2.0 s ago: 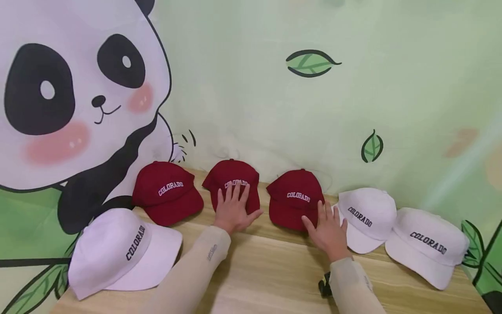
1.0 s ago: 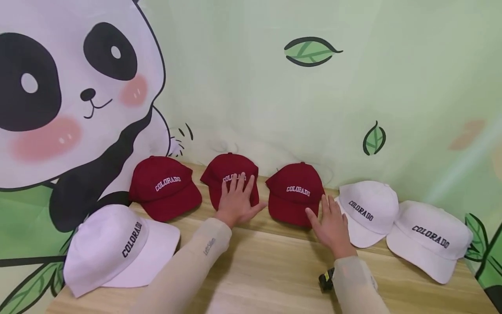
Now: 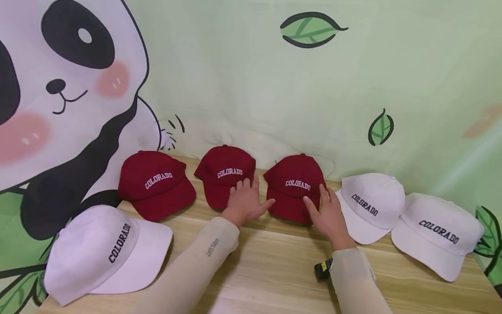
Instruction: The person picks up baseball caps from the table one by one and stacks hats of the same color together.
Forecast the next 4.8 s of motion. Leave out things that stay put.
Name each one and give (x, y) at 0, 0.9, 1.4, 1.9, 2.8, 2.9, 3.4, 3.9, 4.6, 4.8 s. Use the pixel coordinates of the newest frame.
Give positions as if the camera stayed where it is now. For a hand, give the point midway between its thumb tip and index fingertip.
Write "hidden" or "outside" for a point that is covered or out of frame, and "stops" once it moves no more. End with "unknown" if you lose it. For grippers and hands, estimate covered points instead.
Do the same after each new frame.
left hand: (261, 186) (275, 186) (276, 187) (276, 187) (272, 186) stops

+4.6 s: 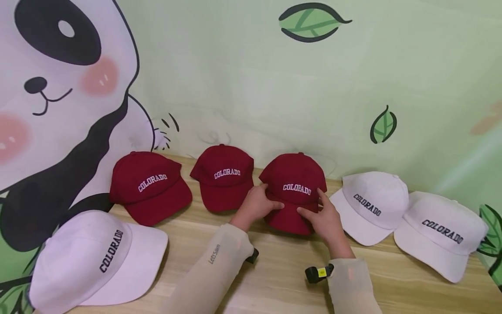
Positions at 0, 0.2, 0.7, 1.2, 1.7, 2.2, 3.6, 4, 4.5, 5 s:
red Colorado baseball cap: (294, 191) (295, 193) (294, 196) (293, 200) (291, 204) (289, 208) (281, 215) (280, 219) (277, 224) (276, 228)
right hand: (302, 194) (303, 195) (303, 198) (301, 201) (299, 205) (298, 208) (292, 215) (292, 218) (289, 223) (288, 227)

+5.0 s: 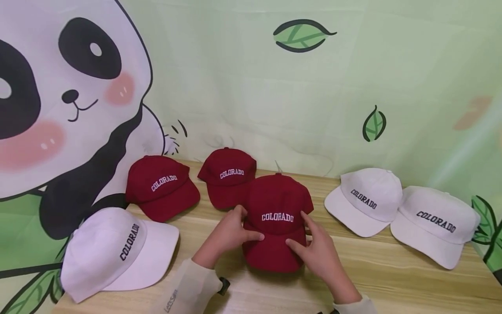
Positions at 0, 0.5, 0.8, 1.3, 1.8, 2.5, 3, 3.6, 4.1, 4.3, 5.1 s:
red Colorado baseball cap: (277, 221) (275, 226) (275, 228) (272, 236) (270, 245) (268, 251) stops
left hand: (253, 221) (250, 225) (249, 227) (248, 235) (246, 242) (244, 248) (244, 251) (245, 254) (245, 254) (245, 254) (242, 245)
right hand: (288, 220) (286, 224) (285, 226) (284, 233) (282, 242) (278, 249) (277, 251) (277, 253) (278, 254) (278, 254) (285, 244)

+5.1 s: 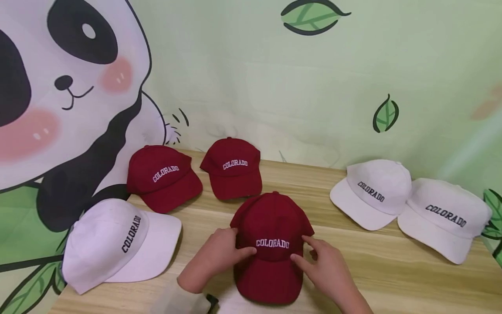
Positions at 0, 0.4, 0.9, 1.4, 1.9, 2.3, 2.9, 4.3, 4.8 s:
left hand: (245, 239) (236, 215) (230, 196) (227, 182) (224, 178) (225, 176) (223, 175) (219, 170) (216, 171)
right hand: (290, 238) (292, 214) (286, 187) (271, 164) (262, 159) (260, 157) (259, 163) (253, 172) (253, 175)

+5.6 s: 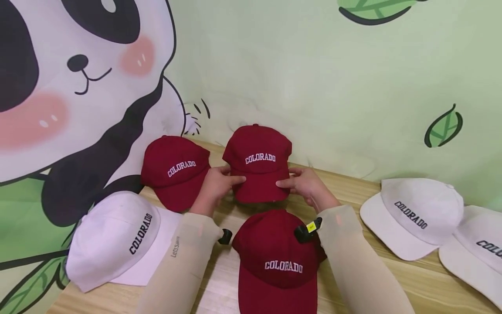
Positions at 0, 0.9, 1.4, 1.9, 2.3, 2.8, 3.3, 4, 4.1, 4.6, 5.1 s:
red Colorado baseball cap: (259, 163) (262, 159) (269, 164) (275, 176) (282, 192) (286, 210) (286, 230) (286, 246) (286, 247) (284, 254) (284, 258)
left hand: (237, 171) (239, 169) (245, 173) (249, 181) (255, 193) (259, 209) (258, 226) (255, 240) (255, 241) (254, 248) (255, 253)
right hand: (276, 175) (281, 172) (288, 177) (295, 190) (300, 204) (307, 222) (306, 240) (307, 257) (307, 259) (305, 266) (305, 271)

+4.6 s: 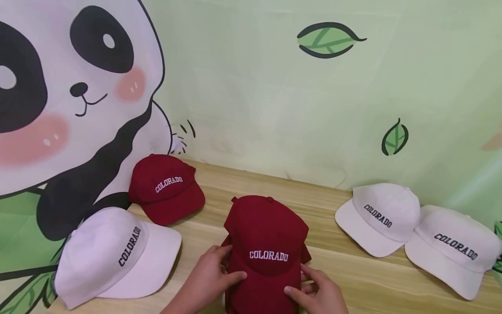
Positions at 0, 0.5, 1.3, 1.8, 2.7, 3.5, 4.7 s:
red Colorado baseball cap: (267, 255) (267, 259) (266, 262) (266, 264) stops
left hand: (239, 252) (240, 256) (240, 261) (241, 264) (237, 266) (238, 267) (225, 242)
right hand: (287, 266) (287, 271) (285, 276) (285, 279) (283, 283) (283, 282) (289, 243)

